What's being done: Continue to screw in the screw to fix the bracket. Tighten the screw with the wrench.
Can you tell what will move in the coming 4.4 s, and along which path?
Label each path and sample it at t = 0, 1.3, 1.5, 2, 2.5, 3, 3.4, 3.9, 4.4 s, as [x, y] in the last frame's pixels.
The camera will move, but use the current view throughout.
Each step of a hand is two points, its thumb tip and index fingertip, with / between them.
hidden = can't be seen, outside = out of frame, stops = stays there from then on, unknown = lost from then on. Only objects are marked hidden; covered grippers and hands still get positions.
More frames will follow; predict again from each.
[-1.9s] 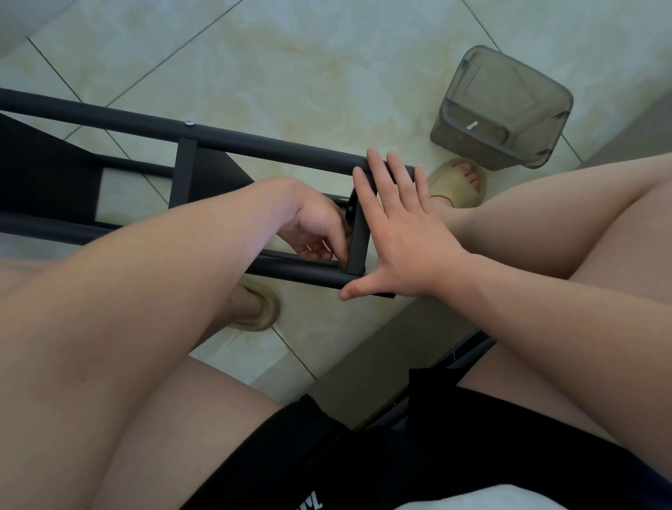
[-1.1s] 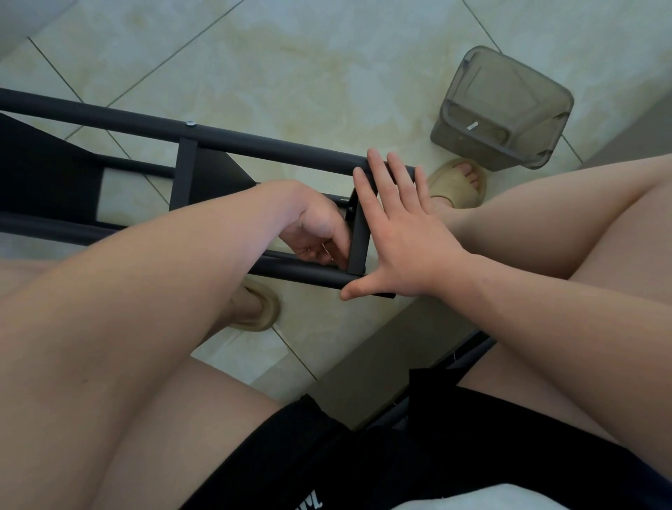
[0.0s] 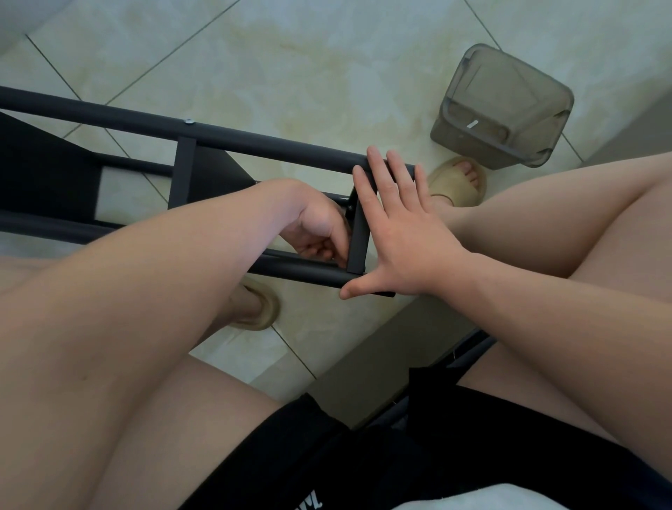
black metal shelf rack: [196, 176] [197, 176] [197, 176] [197, 176] [155, 124] [144, 85] [132, 77] stops
left hand: [344, 266]/[348, 265] [342, 260]/[352, 259] [347, 265]/[350, 264] [344, 265]/[352, 263] [284, 155]/[269, 171] [219, 62]/[209, 71] [256, 54]/[243, 33] [476, 52]/[446, 22] [456, 90]/[439, 83]
right hand: [336, 293]/[360, 166] [336, 292]/[361, 167] [335, 292]/[360, 166] [337, 292]/[360, 167] [341, 189]/[320, 58] [291, 8]/outside [347, 42]/outside [545, 53]/outside [492, 118]/[486, 105]

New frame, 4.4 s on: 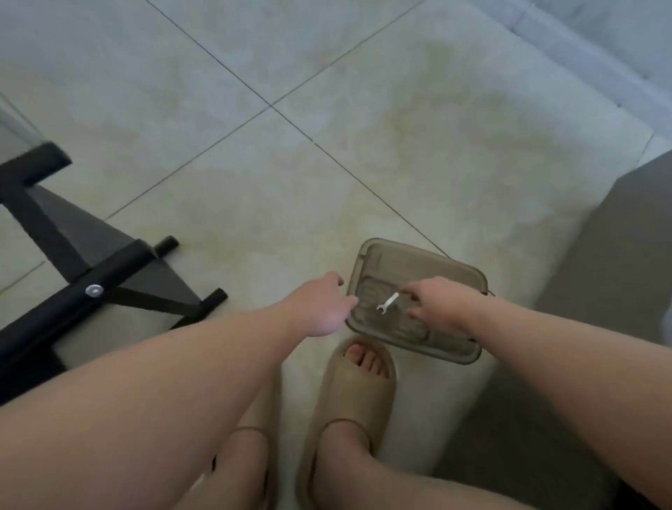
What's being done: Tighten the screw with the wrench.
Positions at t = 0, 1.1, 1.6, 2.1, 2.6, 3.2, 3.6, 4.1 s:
black metal shelf rack: [47, 300] [47, 300] [47, 300] [47, 300] outside outside outside outside
small silver wrench: [387, 303] [397, 246] hidden hidden outside [20, 472] outside outside
left hand: [355, 295]/[339, 279] [308, 280]/[289, 245] unknown
right hand: [406, 309]/[399, 288] [398, 242]/[402, 240] unknown

